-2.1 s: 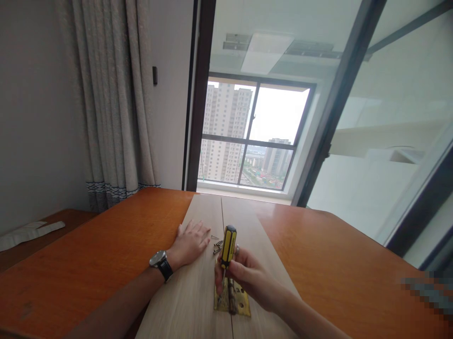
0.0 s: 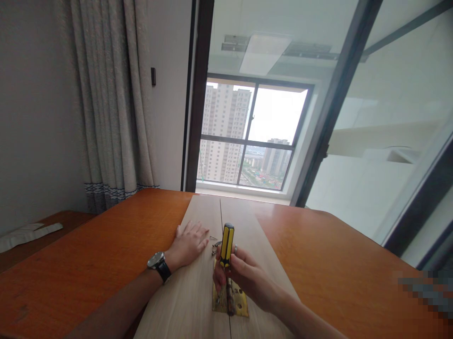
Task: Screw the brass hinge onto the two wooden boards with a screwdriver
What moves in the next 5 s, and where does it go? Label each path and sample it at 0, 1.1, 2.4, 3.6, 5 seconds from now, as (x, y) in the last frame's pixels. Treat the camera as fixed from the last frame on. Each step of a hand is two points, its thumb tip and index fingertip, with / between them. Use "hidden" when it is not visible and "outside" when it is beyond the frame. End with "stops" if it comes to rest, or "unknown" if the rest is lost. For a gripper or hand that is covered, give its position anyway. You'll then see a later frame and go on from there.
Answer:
right hand: (231, 256)/(221, 265) (231, 274)/(219, 266) (229, 262)/(217, 263) (226, 266)/(220, 257) (228, 262)/(217, 256)

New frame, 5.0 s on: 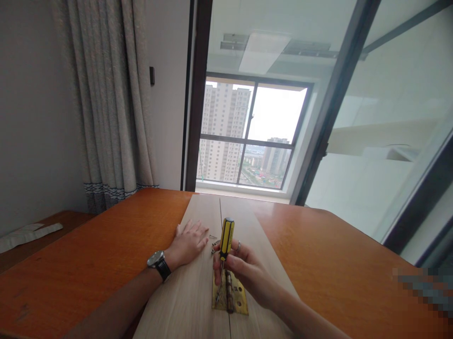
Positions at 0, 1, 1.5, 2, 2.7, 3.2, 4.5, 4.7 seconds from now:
right hand: (227, 260)/(216, 254) (225, 262)/(214, 251) (225, 260)/(218, 260) (229, 269)/(218, 263) (226, 264)/(225, 262) (225, 259)/(221, 261) (230, 255)/(207, 242) (228, 255)/(212, 238)

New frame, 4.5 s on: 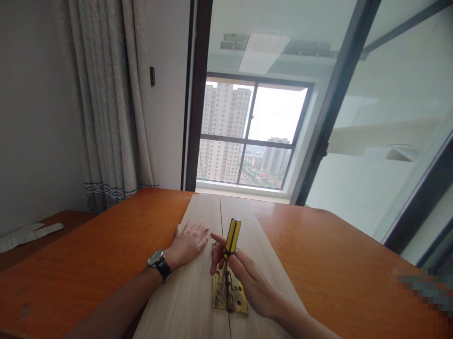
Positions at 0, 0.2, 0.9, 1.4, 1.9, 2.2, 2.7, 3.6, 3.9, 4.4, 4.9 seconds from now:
left hand: (208, 238)/(209, 231) (208, 238)/(209, 231) (207, 238)/(208, 231) (207, 239)/(208, 230) (205, 238)/(207, 229) (205, 239)/(207, 229) (206, 240)/(208, 229) (207, 239)/(209, 230) (206, 239)/(210, 229) (207, 228)/(212, 232) (226, 274)/(234, 280)
right hand: (230, 254)/(207, 242) (228, 255)/(212, 238) (232, 251)/(236, 218) (232, 252)/(233, 219) (230, 251)/(228, 217) (222, 257)/(224, 229) (229, 249)/(225, 233) (226, 253)/(219, 233) (226, 252)/(218, 235) (228, 252)/(219, 243) (228, 252)/(223, 243)

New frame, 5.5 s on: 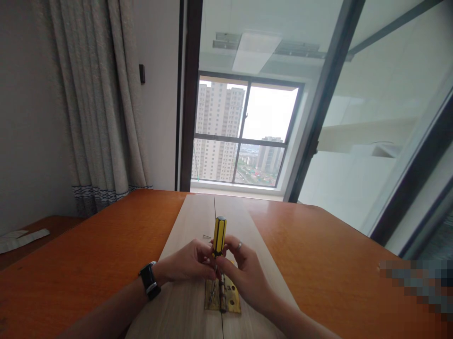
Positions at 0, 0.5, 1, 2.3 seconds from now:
left hand: (221, 285)/(221, 278) (218, 293)/(223, 283) (221, 290)/(222, 284) (218, 301)/(221, 286)
right hand: (215, 259)/(213, 252) (220, 253)/(219, 260) (215, 261)/(217, 253) (220, 257)/(202, 257)

